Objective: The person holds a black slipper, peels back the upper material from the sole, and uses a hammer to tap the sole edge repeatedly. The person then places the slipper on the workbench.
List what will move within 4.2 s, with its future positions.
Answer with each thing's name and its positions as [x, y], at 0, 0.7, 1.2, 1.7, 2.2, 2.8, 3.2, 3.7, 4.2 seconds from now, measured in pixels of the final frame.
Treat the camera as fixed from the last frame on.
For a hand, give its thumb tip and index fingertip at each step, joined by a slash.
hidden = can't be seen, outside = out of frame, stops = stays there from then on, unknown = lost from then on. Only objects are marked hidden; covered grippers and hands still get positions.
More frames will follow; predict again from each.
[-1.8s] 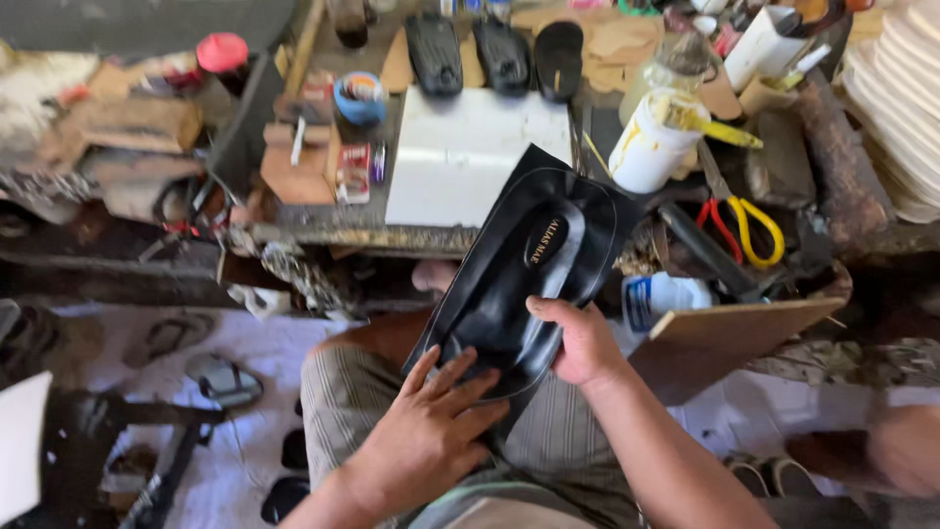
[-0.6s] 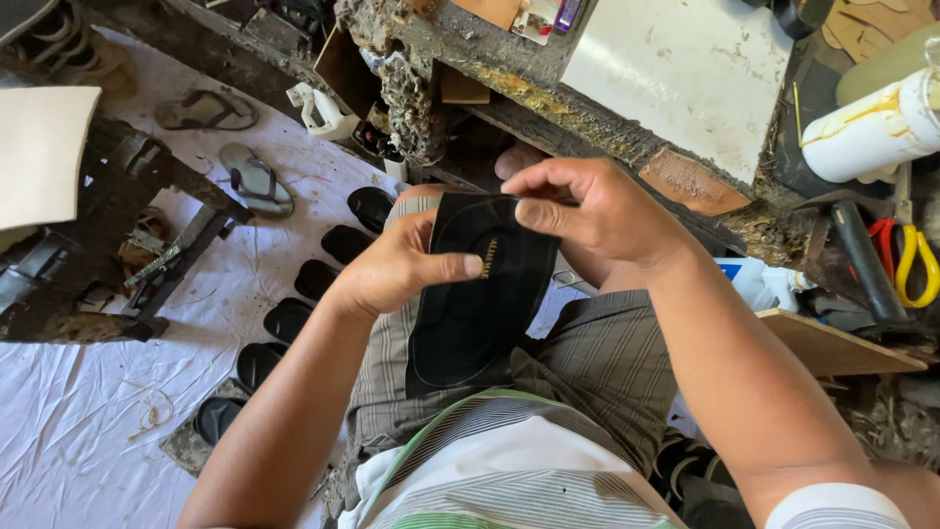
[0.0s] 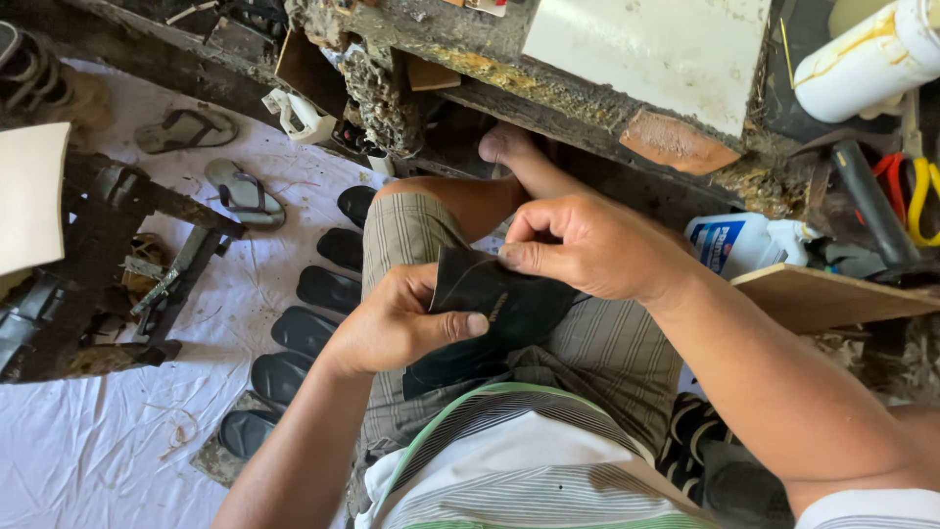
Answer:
black leather-covered slipper sole: [485, 316] [522, 335] [541, 332] [533, 345] [524, 320] [517, 349] [513, 333] [502, 346] [516, 369]
left hand: [483, 322]/[486, 307] [504, 353]/[509, 331] [538, 370]/[552, 329] [535, 379]/[546, 349] [505, 356]/[517, 327] [515, 384]/[528, 340] [504, 359]/[516, 333] [492, 381]/[504, 324] [504, 404]/[510, 324]
right hand: [499, 252]/[509, 261] [594, 285]/[539, 298] [575, 319]/[552, 317] [539, 307]/[548, 326] [570, 262]/[536, 273] [529, 302]/[530, 315] [510, 289]/[502, 291] [552, 353]/[535, 323] [543, 360]/[540, 357]

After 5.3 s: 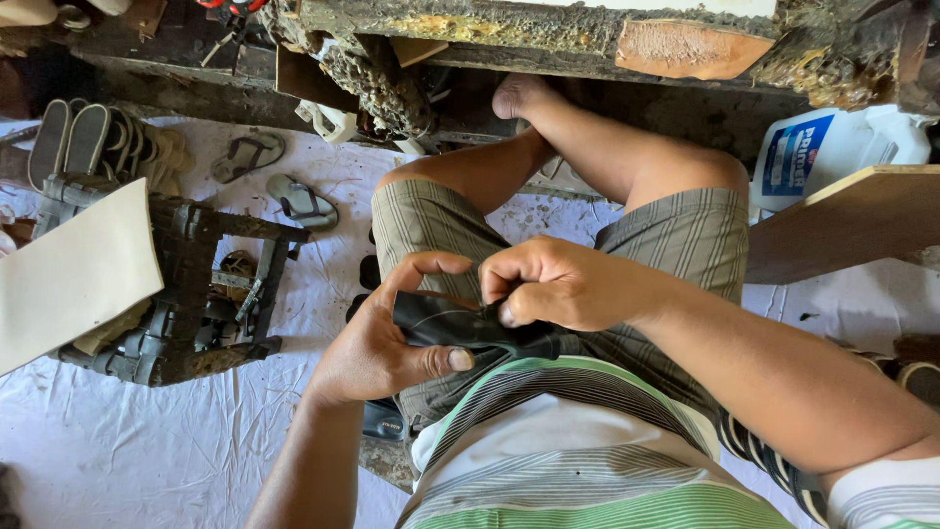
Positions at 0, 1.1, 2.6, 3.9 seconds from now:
black leather-covered slipper sole: [473, 329] [494, 313] [487, 328] [489, 309]
left hand: [464, 363]/[461, 269] [503, 368]/[495, 304] [448, 363]/[460, 327] [430, 319]/[445, 269]
right hand: [501, 318]/[508, 317] [537, 269]/[536, 288] [558, 247]/[504, 285] [541, 305]/[526, 300]

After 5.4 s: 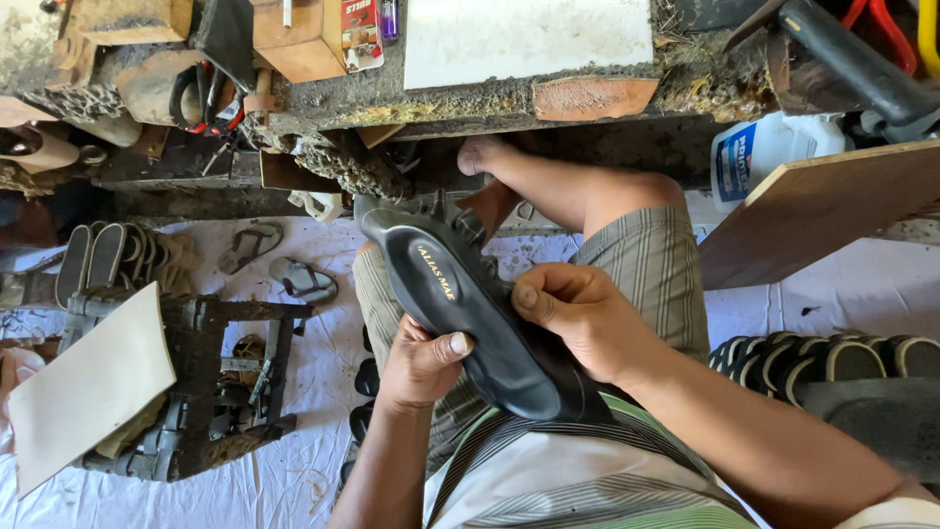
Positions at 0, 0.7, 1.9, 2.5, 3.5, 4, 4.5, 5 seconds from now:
black leather-covered slipper sole: [477, 316] [455, 295] [477, 307] [486, 311] [434, 233] [416, 218] [412, 214] [409, 211]
left hand: [482, 341]/[471, 308] [447, 302]/[440, 276] [476, 321]/[470, 285] [489, 331]/[486, 290] [422, 287]/[473, 280] [427, 226]/[436, 218] [393, 212]/[418, 205] [390, 213]/[410, 203]
right hand: [509, 297]/[506, 313] [521, 320]/[522, 328] [491, 307]/[494, 308] [486, 294]/[487, 286] [513, 227]/[514, 206] [496, 254]/[495, 233] [488, 286]/[484, 255] [481, 288]/[481, 253]

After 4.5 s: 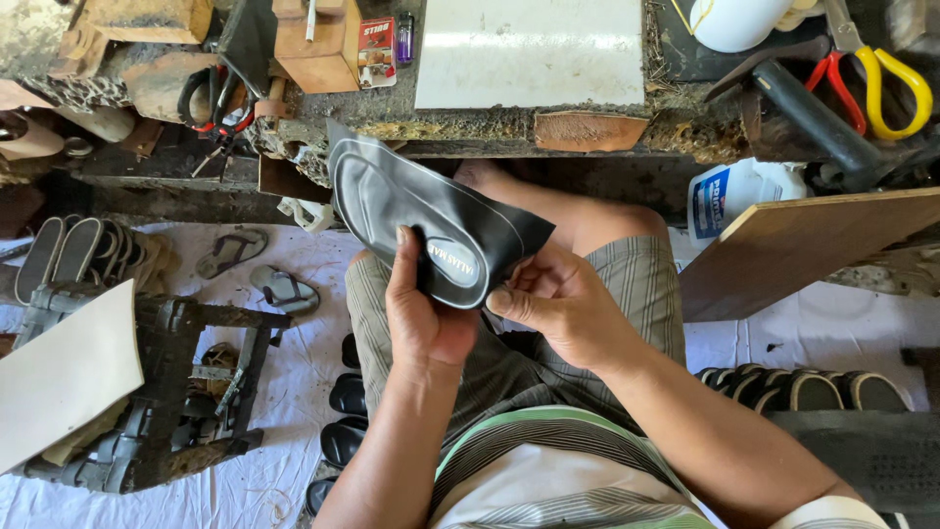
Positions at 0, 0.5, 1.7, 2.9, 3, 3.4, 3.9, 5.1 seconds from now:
black leather-covered slipper sole: [426, 225] [424, 221] [413, 222] [410, 218] [411, 217] [403, 217] [418, 233] [429, 238]
left hand: [408, 221]/[431, 217] [404, 222]/[423, 215] [397, 221]/[430, 212] [415, 236]/[436, 246] [423, 233]/[442, 241] [417, 243]/[440, 247] [396, 230]/[427, 226] [432, 244]/[436, 253]
right hand: [494, 298]/[492, 268] [490, 298]/[492, 265] [494, 280]/[489, 272] [491, 319]/[487, 294] [492, 327]/[487, 280] [491, 275]/[498, 295] [507, 296]/[503, 300] [500, 273]/[501, 270]

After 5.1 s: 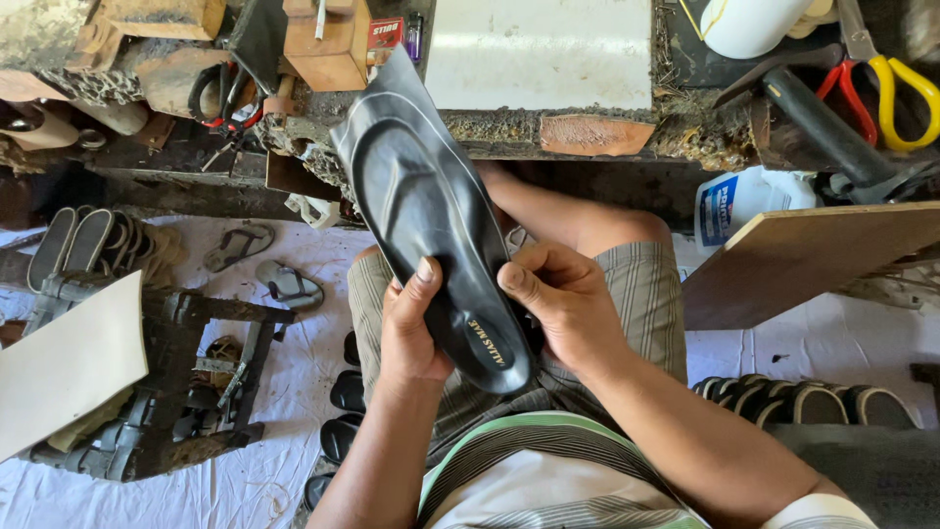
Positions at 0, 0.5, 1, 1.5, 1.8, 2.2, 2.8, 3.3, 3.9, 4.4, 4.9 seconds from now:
black leather-covered slipper sole: [435, 238] [444, 273] [458, 281] [472, 309] [471, 307] [454, 286] [447, 289] [440, 276] [447, 283] [471, 298] [478, 308]
left hand: [437, 244]/[441, 253] [420, 268]/[432, 250] [456, 266]/[450, 254] [446, 274]/[453, 269] [440, 260]/[454, 258] [414, 241]/[425, 242] [412, 239]/[422, 243] [406, 235]/[433, 239] [415, 239]/[431, 244] [436, 256]/[443, 246] [452, 257]/[446, 253]
right hand: [505, 275]/[506, 272] [512, 287]/[518, 301] [509, 257]/[508, 255] [490, 291]/[497, 300] [484, 285]/[483, 293] [486, 322]/[485, 312] [472, 306]/[477, 295] [487, 350]/[495, 333] [487, 331]/[493, 334] [496, 274]/[496, 267] [517, 295]/[523, 268]

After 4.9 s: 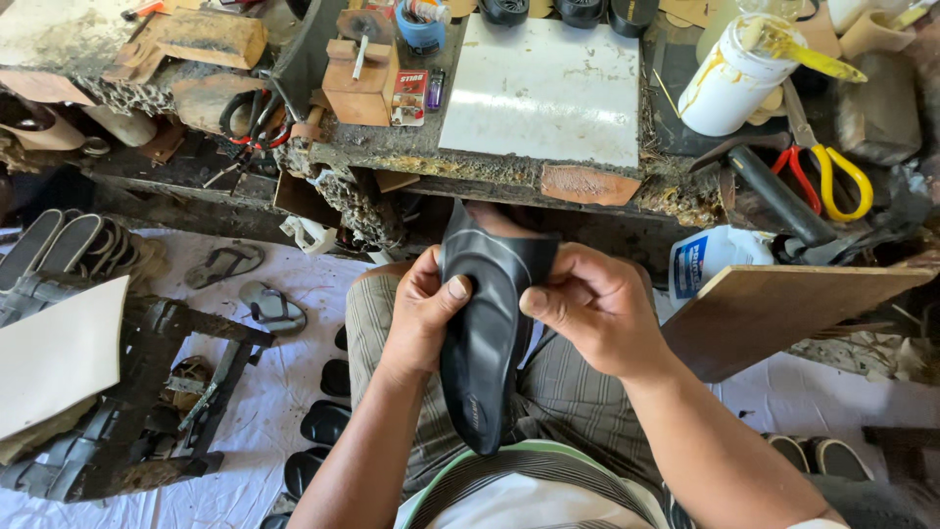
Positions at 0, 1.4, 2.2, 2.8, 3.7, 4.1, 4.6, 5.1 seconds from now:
black leather-covered slipper sole: [485, 323] [487, 332] [512, 290] [480, 281] [443, 263] [448, 253] [450, 248] [441, 229]
left hand: [462, 277]/[455, 275] [483, 317]/[463, 293] [494, 257]/[448, 212] [453, 248]/[489, 270] [419, 224]/[446, 230] [426, 217]/[447, 224] [430, 222]/[413, 220] [423, 222]/[406, 208]
right hand: [526, 309]/[533, 285] [553, 337]/[542, 306] [567, 303]/[572, 309] [501, 354]/[507, 340] [467, 328]/[479, 305] [468, 308]/[482, 310] [461, 320]/[474, 297] [473, 328]/[482, 316]

